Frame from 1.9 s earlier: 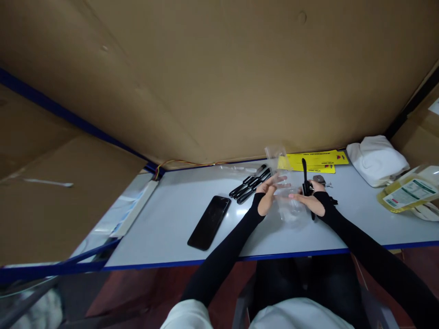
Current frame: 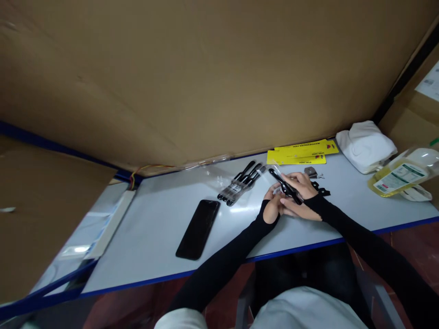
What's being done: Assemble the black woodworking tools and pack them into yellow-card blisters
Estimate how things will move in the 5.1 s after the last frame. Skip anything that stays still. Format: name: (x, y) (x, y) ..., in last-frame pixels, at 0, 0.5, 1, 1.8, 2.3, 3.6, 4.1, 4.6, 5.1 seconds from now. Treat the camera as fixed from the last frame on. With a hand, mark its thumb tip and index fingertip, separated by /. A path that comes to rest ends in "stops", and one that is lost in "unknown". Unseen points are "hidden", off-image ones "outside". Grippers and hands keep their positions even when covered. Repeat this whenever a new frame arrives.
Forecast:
black spokeshave tool: (286, 187) (288, 207) (266, 210) (266, 215) (267, 214) hidden hidden hidden hidden
clear plastic blister: (283, 189) (287, 207) (264, 214) (264, 219) (264, 218) hidden hidden hidden hidden
yellow backing card: (296, 158) (309, 153) (321, 148) (323, 154) (314, 159) hidden (154, 214) (149, 214) (149, 214)
left hand: (287, 190)/(282, 182) (294, 205)/(288, 195) (272, 210)/(277, 194) (268, 221)/(281, 205) (270, 218)/(280, 201) unknown

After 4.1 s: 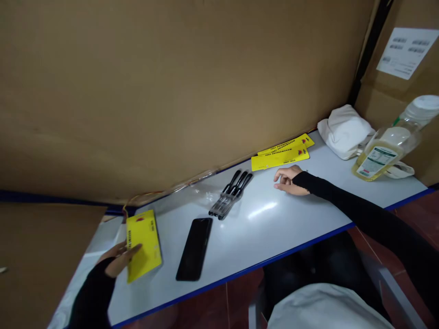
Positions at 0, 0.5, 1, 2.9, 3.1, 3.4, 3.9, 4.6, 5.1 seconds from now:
black spokeshave tool: hidden (236, 190) (233, 193) (245, 207) (250, 206) (256, 208) (256, 194) stops
small steel blade: hidden hidden hidden (291, 175) (292, 174) (286, 174) (271, 173) (258, 190) (257, 194)
left hand: (154, 231)/(133, 240) (233, 189)/(223, 185) (223, 189)/(224, 185) (250, 199)/(256, 190) (253, 194)/(258, 191) (258, 195)/(261, 199) (255, 192)/(257, 188) (257, 190)/(256, 192) (255, 189)/(252, 195)
right hand: (274, 188)/(277, 184) (285, 169)/(288, 167) (282, 171)/(286, 169) (289, 180)/(291, 175) (289, 179)/(291, 175) unknown

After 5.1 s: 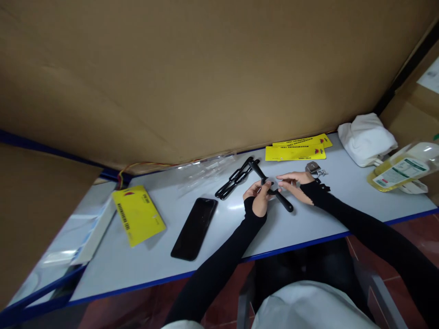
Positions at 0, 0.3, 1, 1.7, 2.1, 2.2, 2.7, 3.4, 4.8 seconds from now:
small black cap plate: (304, 179) (304, 179) (298, 172) (274, 184) (271, 183) (271, 183) (268, 184) (271, 185) hidden
small metal screw: hidden hidden hidden hidden hidden hidden hidden (317, 172) (275, 189)
right hand: (280, 181)/(278, 178) (320, 176)/(316, 166) (293, 174)/(293, 173) (273, 182)/(273, 180) (274, 183)/(272, 181) (273, 183)/(273, 181) (271, 184)/(268, 182) (317, 175)/(315, 175) (271, 193)/(277, 191)

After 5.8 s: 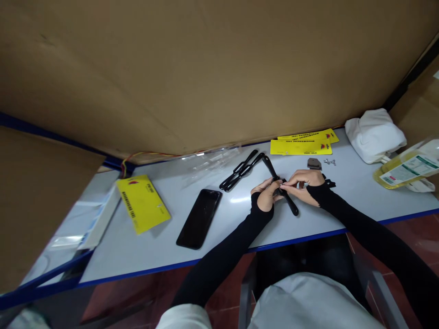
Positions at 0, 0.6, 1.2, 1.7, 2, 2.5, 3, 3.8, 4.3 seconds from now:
left hand: (283, 180)/(279, 179) (285, 183)/(282, 180) (278, 177)/(275, 176) (274, 176)/(272, 174) (273, 174)/(272, 175) (273, 171)/(277, 177) (278, 173)/(279, 178) stops
right hand: (280, 187)/(285, 189) (281, 189)/(285, 186) (283, 190)/(285, 186) (279, 191)/(288, 190) (279, 192)/(288, 194) (279, 190)/(279, 173) (279, 192)/(280, 178) (276, 197)/(290, 186) (277, 193)/(288, 183)

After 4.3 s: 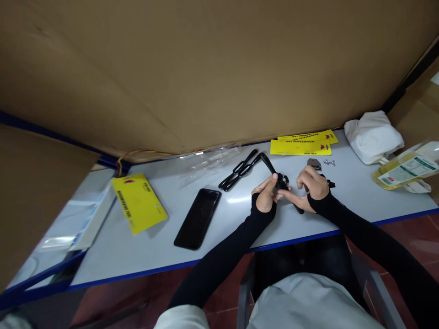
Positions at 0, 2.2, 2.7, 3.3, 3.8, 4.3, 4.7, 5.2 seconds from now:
clear plastic blister: (210, 166) hidden (295, 181) (288, 179) (285, 198) (272, 209) (254, 211) (254, 209)
black spokeshave tool: (282, 182) (303, 181) (310, 175) (297, 175) (285, 195) (274, 205) (261, 206) (257, 209)
yellow backing card: (300, 147) (300, 147) (300, 147) (300, 147) (301, 148) (332, 123) (325, 147) (287, 175)
left hand: (277, 173)/(279, 176) (195, 159)/(202, 160) (277, 172)/(278, 158) (292, 178)/(288, 173) (288, 185)/(289, 181) (283, 206)/(289, 202) (268, 208)/(275, 208) (269, 183)/(276, 195)
right hand: (278, 193)/(289, 183) (293, 170)/(293, 179) (293, 180)/(300, 170) (290, 182)/(284, 169) (306, 148)/(321, 146) (363, 108)/(355, 116) (345, 125)/(349, 127) (300, 154)/(301, 153)

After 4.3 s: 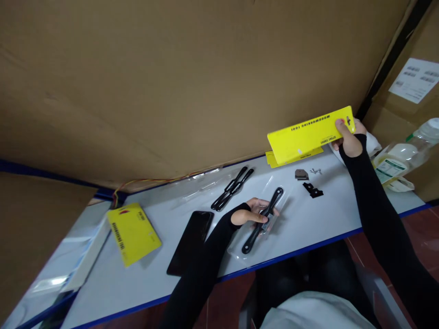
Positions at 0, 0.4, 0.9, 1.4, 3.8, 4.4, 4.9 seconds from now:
clear plastic blister: (261, 224) (244, 228) (244, 226) hidden hidden hidden hidden
black spokeshave tool: (263, 220) (250, 223) (248, 226) hidden hidden hidden hidden
yellow backing card: (311, 134) (307, 157) (274, 189) (266, 172) (122, 242) stops
black spokeshave tool: (235, 189) (235, 189) (235, 189) (235, 189) (235, 189) (236, 186) (261, 187)
small steel blade: (301, 174) (301, 174) (301, 174) (301, 174) (301, 174) (303, 171) (281, 177)
left hand: (271, 220)/(279, 215) (255, 225)/(265, 223) (257, 199)/(267, 210) (230, 180)/(241, 178) unknown
right hand: (333, 120)/(330, 126) (319, 137)/(325, 137) (282, 167)/(286, 166) (288, 165)/(294, 163) (302, 180)/(302, 171) (302, 177)/(302, 168) (281, 173)/(286, 174)

